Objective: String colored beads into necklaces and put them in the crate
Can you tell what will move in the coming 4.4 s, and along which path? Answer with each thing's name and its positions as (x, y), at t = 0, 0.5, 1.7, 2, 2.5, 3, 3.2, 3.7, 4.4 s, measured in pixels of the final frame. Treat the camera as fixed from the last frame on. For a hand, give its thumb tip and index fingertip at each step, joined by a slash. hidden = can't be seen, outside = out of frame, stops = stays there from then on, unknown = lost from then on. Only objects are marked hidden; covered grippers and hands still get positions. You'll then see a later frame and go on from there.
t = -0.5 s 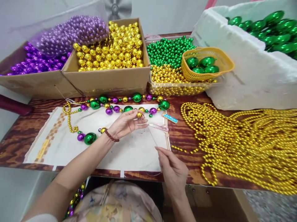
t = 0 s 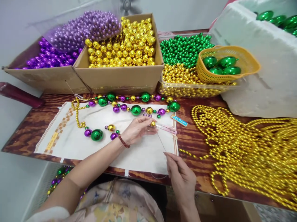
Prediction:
long beading needle: (161, 141) (164, 133) (163, 140) (169, 140) (166, 127) (170, 132) (167, 134) (143, 141) (143, 140)
small gold bead: (153, 124) (167, 145) (169, 153) (172, 150) (163, 139) (167, 143) (165, 149) (148, 156) (148, 154)
large green bead: (210, 62) (210, 62) (217, 60) (220, 56) (151, 139) (150, 140) (149, 137) (133, 114) (132, 114)
left hand: (155, 120)/(156, 122) (169, 141)/(169, 142) (215, 63)/(219, 55) (221, 53)/(222, 46) (153, 143)/(154, 130) (153, 149)/(151, 129) (151, 145)/(151, 129) (129, 111)/(131, 106) (128, 110)/(129, 108)
right hand: (167, 157)/(163, 154) (166, 151)/(165, 150) (172, 155)/(165, 159) (173, 155)/(169, 157) (163, 144)/(164, 144) (165, 149)/(164, 148) (164, 153)/(162, 153) (151, 161)/(148, 163) (150, 159)/(148, 161)

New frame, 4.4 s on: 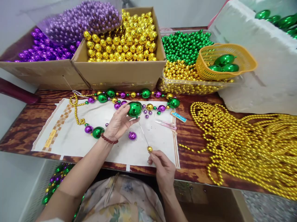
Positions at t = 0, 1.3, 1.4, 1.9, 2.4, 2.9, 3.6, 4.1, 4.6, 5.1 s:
small gold bead: (150, 149) (148, 145) (150, 146) (143, 143) (146, 143) (148, 146) (147, 148) (147, 142) (144, 143) (142, 146)
large green bead: (135, 110) (144, 122) (144, 122) (139, 119) (141, 120) (143, 119) (137, 113) (140, 121) (134, 116) (133, 115)
left hand: (131, 106)/(131, 104) (145, 128)/(143, 112) (145, 128)/(142, 112) (140, 122)/(137, 109) (142, 122)/(139, 110) (143, 122)/(141, 109) (138, 112)/(135, 104) (142, 127)/(137, 111) (134, 120)/(130, 108) (133, 115)/(130, 108)
right hand: (152, 153)/(150, 155) (150, 149)/(147, 151) (151, 150)/(148, 151) (145, 148)/(142, 150) (147, 148)/(145, 150) (150, 149)/(147, 152) (148, 153)/(145, 155) (149, 147)/(146, 148) (146, 147)/(143, 148) (144, 150)/(141, 152)

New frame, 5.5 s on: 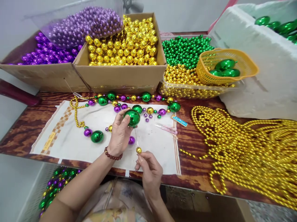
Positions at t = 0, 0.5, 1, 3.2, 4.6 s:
long beading needle: (137, 138) (140, 139) (141, 144) hidden (174, 121)
small gold bead: (139, 150) (142, 149) (143, 151) hidden (166, 135)
large green bead: (132, 118) (137, 123) (139, 128) (157, 105) (157, 105)
large green bead: hidden hidden hidden (237, 58) (149, 138)
left hand: (129, 115)/(129, 111) (137, 121)/(135, 115) (138, 132)/(138, 116) (250, 47)/(238, 53) (149, 147)/(149, 130)

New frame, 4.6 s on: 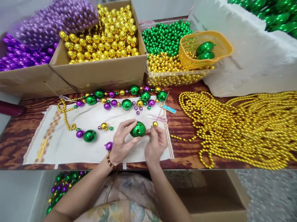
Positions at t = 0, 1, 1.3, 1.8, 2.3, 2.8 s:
long beading needle: (161, 110) (131, 130) (133, 132) (134, 138) (131, 139) (134, 118)
small gold bead: (155, 124) (136, 144) (135, 141) (135, 142) (132, 144) hidden
large green bead: (138, 129) (117, 108) (124, 114) (123, 123) (121, 125) (129, 130)
left hand: (139, 138)/(137, 121) (113, 106)/(116, 98) (120, 115)/(122, 104) (119, 130)/(121, 110) (116, 132)/(120, 110) (123, 136)/(127, 116)
right hand: (153, 130)/(152, 130) (138, 149)/(135, 151) (137, 146)/(134, 147) (138, 147)/(134, 151) (134, 147)/(130, 150) (135, 144)/(131, 148)

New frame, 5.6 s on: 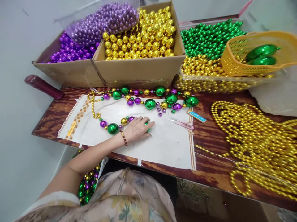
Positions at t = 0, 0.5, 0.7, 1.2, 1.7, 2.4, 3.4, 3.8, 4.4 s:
long beading needle: hidden hidden hidden hidden (190, 139) (167, 132) (169, 127) (170, 124) (168, 130)
large green bead: (147, 127) (138, 122) (139, 123) (141, 120) (143, 116) (143, 116) (143, 116) (143, 116) hidden
small light purple bead: hidden hidden hidden hidden hidden (160, 111) (167, 130) (169, 137) (170, 146)
large gold bead: hidden hidden hidden hidden hidden hidden hidden (170, 49) (167, 108)
left hand: (150, 134)/(152, 125) (143, 131)/(147, 120) (143, 133)/(147, 121) (154, 125)/(153, 118) (163, 115)/(165, 115) (160, 108)/(160, 108) (148, 41)/(149, 34) (168, 51)/(173, 39) (166, 112)/(170, 102)

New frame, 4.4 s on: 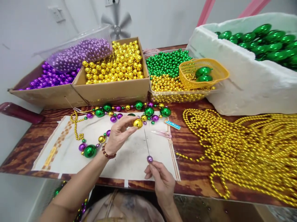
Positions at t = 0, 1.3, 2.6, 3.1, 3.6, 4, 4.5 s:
long beading needle: (147, 143) (142, 146) (138, 148) (136, 144) (137, 147) (137, 132) (137, 129)
small light purple bead: (150, 159) (143, 155) (140, 157) (139, 153) (138, 154) (138, 153) (141, 148)
large gold bead: (138, 124) (137, 132) (134, 134) (130, 128) (133, 134) (135, 137) (140, 137)
left hand: (137, 128)/(139, 118) (135, 134)/(135, 125) (132, 137)/(133, 127) (130, 129)/(127, 123) (138, 141)/(135, 127) (143, 144)/(135, 130) (145, 140)/(142, 132)
right hand: (152, 165)/(148, 164) (145, 160)/(140, 160) (142, 161)/(137, 160) (141, 159)/(136, 157) (139, 158)/(134, 159) (139, 157)/(134, 158) (142, 151)/(140, 153)

